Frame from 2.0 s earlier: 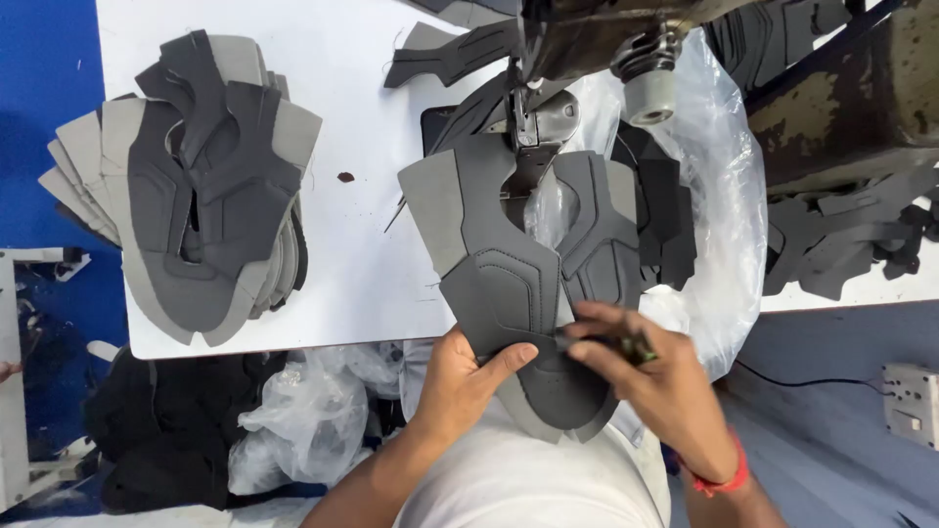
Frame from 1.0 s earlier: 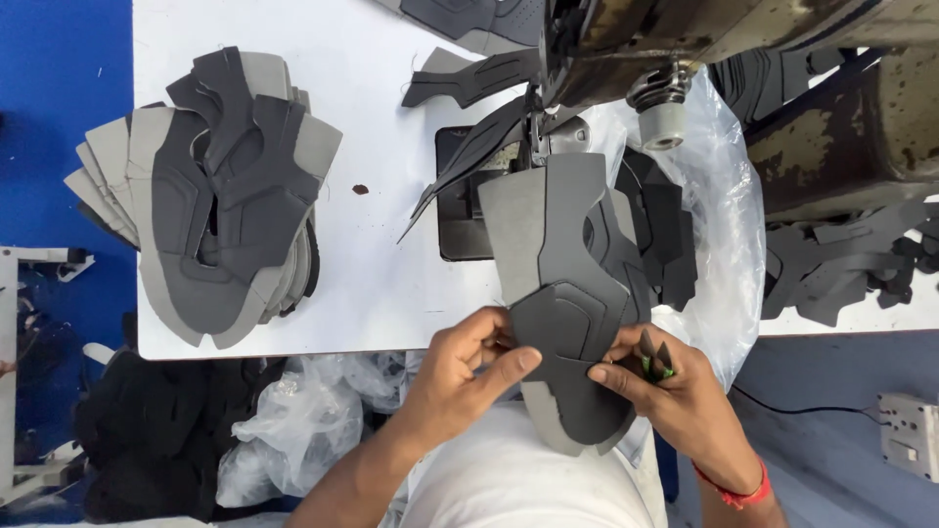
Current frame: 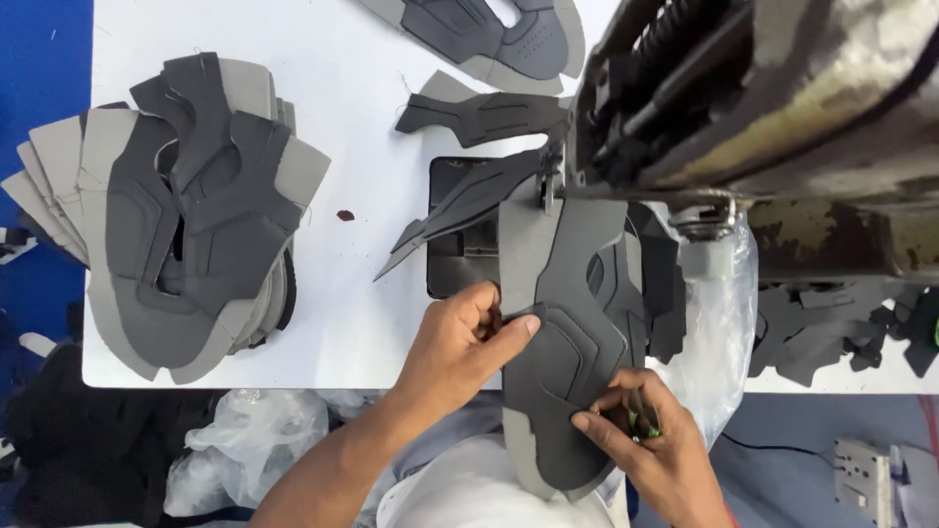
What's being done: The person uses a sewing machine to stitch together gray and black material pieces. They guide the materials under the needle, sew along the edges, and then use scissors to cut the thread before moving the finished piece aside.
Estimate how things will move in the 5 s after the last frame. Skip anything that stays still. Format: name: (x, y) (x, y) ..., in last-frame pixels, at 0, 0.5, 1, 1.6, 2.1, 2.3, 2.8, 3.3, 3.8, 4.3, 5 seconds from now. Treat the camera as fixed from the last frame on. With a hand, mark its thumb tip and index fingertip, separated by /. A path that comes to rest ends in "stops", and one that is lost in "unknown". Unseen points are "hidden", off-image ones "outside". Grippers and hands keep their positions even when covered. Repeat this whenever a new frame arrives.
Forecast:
gray and black shoe upper: (569, 340) (562, 314) (560, 274) (568, 275) (571, 266) (571, 252) (524, 241) (514, 228) (514, 227) (530, 208) (530, 182)
green-handled thread snips: (643, 417) (643, 379) (642, 319) (654, 294) (652, 249) (652, 243) (617, 249) (642, 287) (609, 303) (585, 315) (732, 256)
left hand: (531, 323)/(499, 339) (530, 279)/(501, 297) (536, 208)/(514, 221) (529, 282)/(517, 259) (532, 236)/(507, 233) (538, 215)/(517, 195) (532, 182)/(542, 169) (525, 232)/(536, 167) (522, 228)/(548, 138) (536, 191)/(562, 123) (522, 213)/(519, 162)
right hand: (585, 420)/(603, 394) (586, 383)/(603, 354) (577, 328)/(600, 294) (587, 309)/(604, 306) (588, 260)/(611, 245) (590, 250)/(617, 250) (555, 246)/(572, 260) (583, 261)/(605, 251) (572, 242)/(580, 213) (561, 296)/(532, 296) (649, 249)/(669, 237)

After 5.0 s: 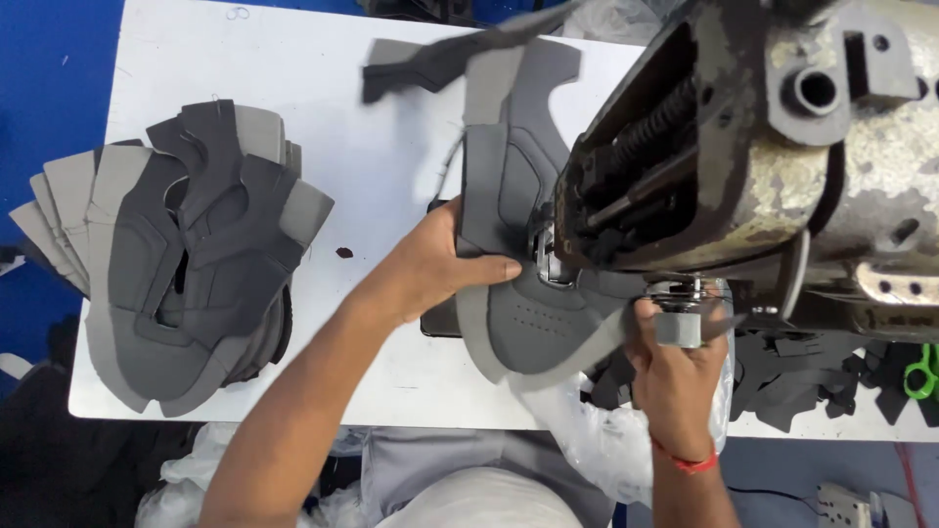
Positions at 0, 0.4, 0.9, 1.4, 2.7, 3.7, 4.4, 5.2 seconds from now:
gray and black shoe upper: (525, 242) (525, 238) (508, 231) (494, 227) (475, 375) (475, 375) (478, 276) (470, 215)
gray and black shoe upper: (433, 66) (433, 66) (433, 66) (433, 66) (317, 226) (408, 137) stops
green-handled thread snips: (712, 326) (659, 334) (694, 297) hidden (377, 386) (657, 394) (630, 344) (734, 390)
left hand: (516, 271)/(516, 220) (522, 269)/(505, 205) (517, 260)/(491, 201) (373, 227)/(381, 212) (207, 366)/(176, 323) (498, 402)/(460, 432) (496, 284)/(505, 289) (502, 235)/(508, 277)
right hand: (634, 312)/(654, 302) (603, 312)/(612, 332) (619, 274)/(626, 286) (625, 264)/(627, 266) (303, 380)/(359, 347) (620, 364)/(647, 338) (588, 321)/(613, 276) (703, 368)/(693, 351)

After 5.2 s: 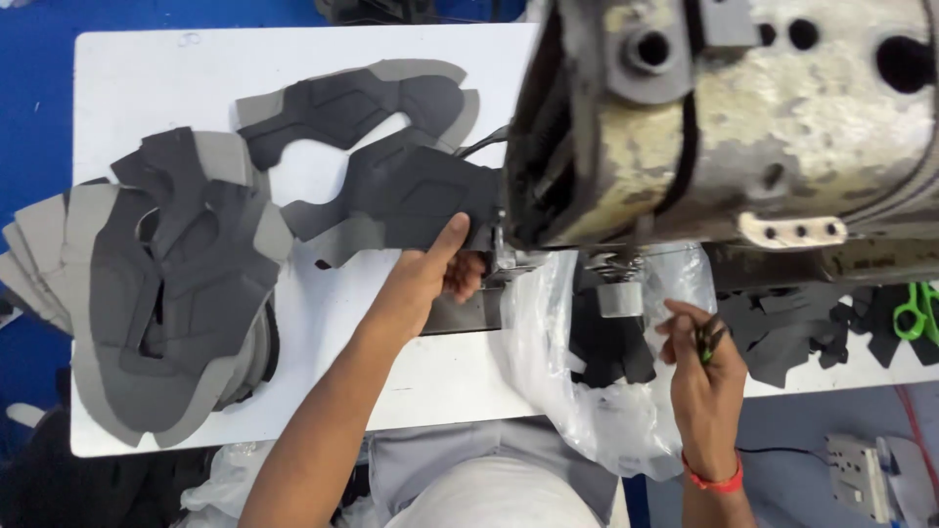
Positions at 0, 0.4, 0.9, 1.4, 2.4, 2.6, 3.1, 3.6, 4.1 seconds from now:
gray and black shoe upper: (418, 202) (437, 217) stops
gray and black shoe upper: (176, 286) (176, 286) (176, 286) (176, 286) (132, 409) (320, 432) (528, 386) (504, 390) (497, 394)
small black material piece: hidden (610, 349) (529, 381) (503, 431) (450, 458) (503, 436) (634, 381) (613, 361) (648, 369)
green-handled thread snips: (710, 339) (631, 362) (601, 399) (568, 440) (500, 501) (498, 504) (693, 430) (655, 418) (690, 429)
left hand: (461, 219)/(476, 260) (475, 372)/(466, 384) (539, 411)/(553, 378) (491, 434)/(510, 423) (71, 479)/(18, 425) outside/(198, 465) (484, 444)/(485, 395) (458, 422)/(458, 391) (457, 439)/(457, 401)
right hand: (677, 322)/(667, 307) (602, 362)/(640, 341) (575, 442)/(566, 428) (525, 455)/(527, 434) (468, 511)/(452, 493) outside/(481, 518) (670, 406)/(648, 399) (615, 406)/(613, 378) (644, 411)/(649, 390)

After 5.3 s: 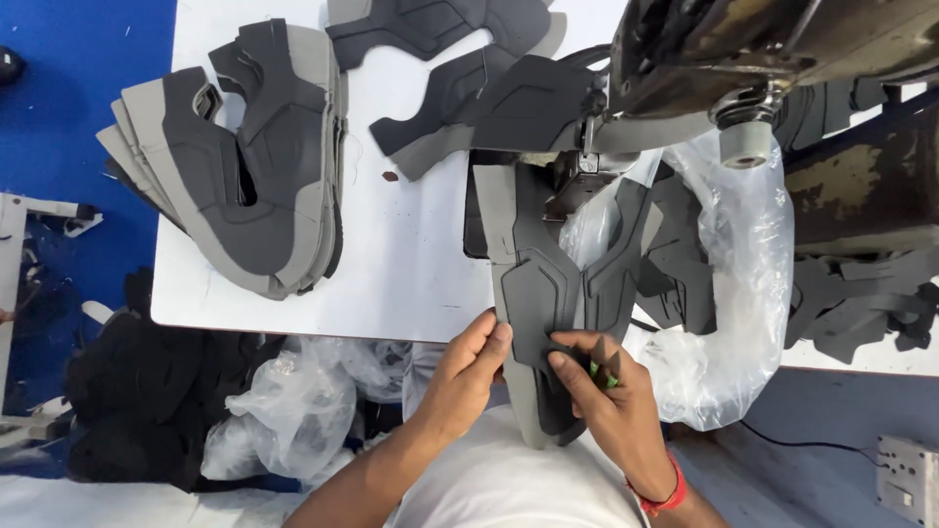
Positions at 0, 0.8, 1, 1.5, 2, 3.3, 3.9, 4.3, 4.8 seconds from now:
gray and black shoe upper: (558, 293) (553, 289) (546, 305) (548, 312) (544, 317) (576, 316) (578, 318) (579, 316) (556, 302)
small black material piece: (531, 315) (524, 317) (514, 332) (509, 324) (508, 327) (499, 314) (499, 312) (503, 309) (511, 313)
green-handled thread snips: (603, 370) (583, 377) (643, 353) (618, 372) (610, 363) (689, 360) (693, 359) (691, 358) (675, 364)
left hand: (507, 328)/(517, 345) (527, 359)/(526, 330) (519, 358)/(518, 320) (516, 352)/(516, 331) (512, 348)/(505, 355) (534, 348)/(534, 338) (539, 351)/(536, 342) (542, 347)/(538, 336) (552, 350)/(550, 337)
right hand: (557, 360)/(555, 341) (547, 365)/(548, 346) (611, 341)/(601, 319) (571, 384)/(572, 332) (560, 377)/(570, 338) (633, 357)/(654, 340) (635, 356)/(658, 347) (634, 353)/(658, 335) (640, 342)/(646, 322)

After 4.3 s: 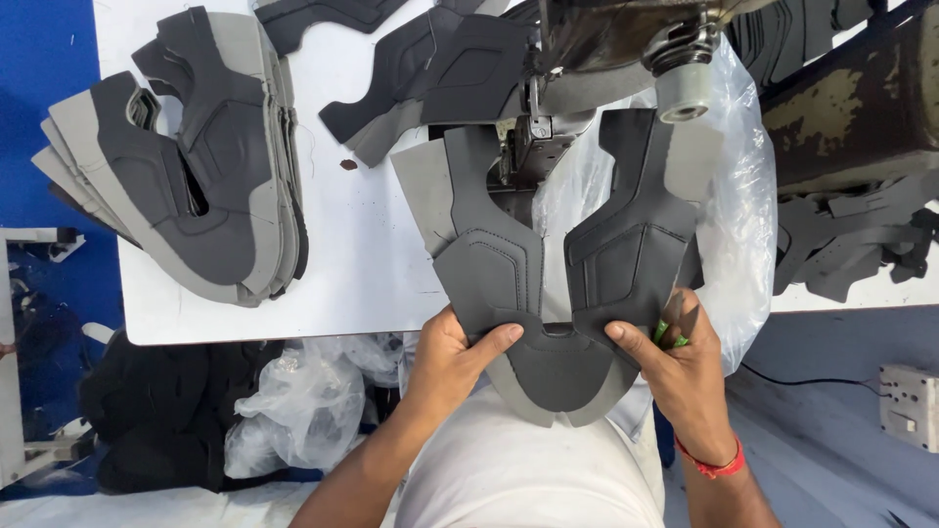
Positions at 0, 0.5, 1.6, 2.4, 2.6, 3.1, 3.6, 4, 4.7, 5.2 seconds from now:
gray and black shoe upper: (558, 290) (533, 279) (554, 297) (575, 271) (579, 266) (571, 246) (560, 203) (564, 166) (569, 146) (542, 130)
small black material piece: (472, 293) (481, 297) (532, 318) (546, 295) (549, 291) (546, 263) (534, 202) (535, 170) (542, 143) (535, 116)
green-handled thread snips: (673, 326) (658, 333) (641, 347) (659, 344) (662, 347) (656, 318) (647, 255) (652, 205) (655, 162) (634, 135)
left hand: (516, 330)/(512, 318) (526, 332)/(524, 318) (509, 320)/(506, 314) (529, 245)/(516, 247) (531, 241)/(519, 242) (530, 211)/(512, 217) (525, 138)/(507, 147) (527, 104)/(510, 104) (521, 148)/(506, 93) (515, 91)/(530, 45)
right hand: (614, 325)/(638, 304) (619, 314)/(626, 291) (581, 355)/(590, 322) (601, 350)/(620, 317) (602, 353)/(622, 319) (597, 326)/(617, 289) (582, 267)/(628, 179) (586, 215)/(626, 137) (591, 179)/(606, 176) (569, 155)/(592, 168)

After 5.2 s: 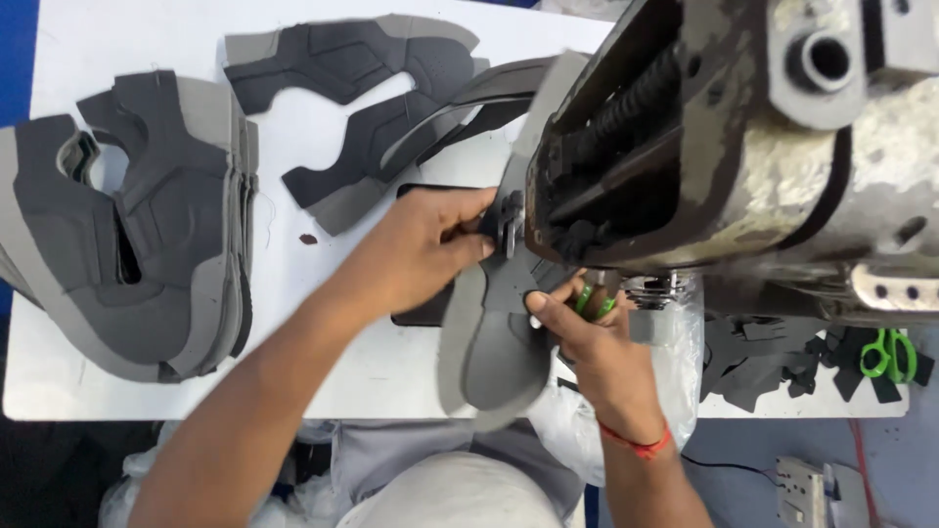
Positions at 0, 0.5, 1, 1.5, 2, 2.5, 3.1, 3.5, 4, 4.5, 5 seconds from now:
gray and black shoe upper: (511, 279) (486, 274) (486, 287) (479, 275) (494, 268) (515, 287) (507, 234) (507, 228) (505, 221) stops
green-handled thread snips: (596, 296) (575, 304) (613, 310) (609, 319) (554, 369) (613, 393) (694, 325) (634, 343) (644, 347) (634, 336) (632, 342)
left hand: (491, 244)/(509, 198) (491, 290)/(494, 211) (499, 295)/(492, 199) (491, 272)/(521, 181) (499, 250)/(519, 183) (500, 242)/(513, 169) (488, 266)/(494, 210) (496, 270)/(503, 229) (500, 255)/(504, 211) (503, 254)/(498, 207) (503, 253)/(498, 203)
right hand: (534, 302)/(554, 318) (511, 298)/(520, 314) (563, 284)/(576, 266) (563, 284)/(562, 291) (553, 347)/(522, 345) (563, 359)/(572, 374) (641, 316)/(643, 286) (582, 323)/(589, 319) (588, 329)/(610, 332) (581, 314)/(588, 306) (578, 318)/(580, 329)

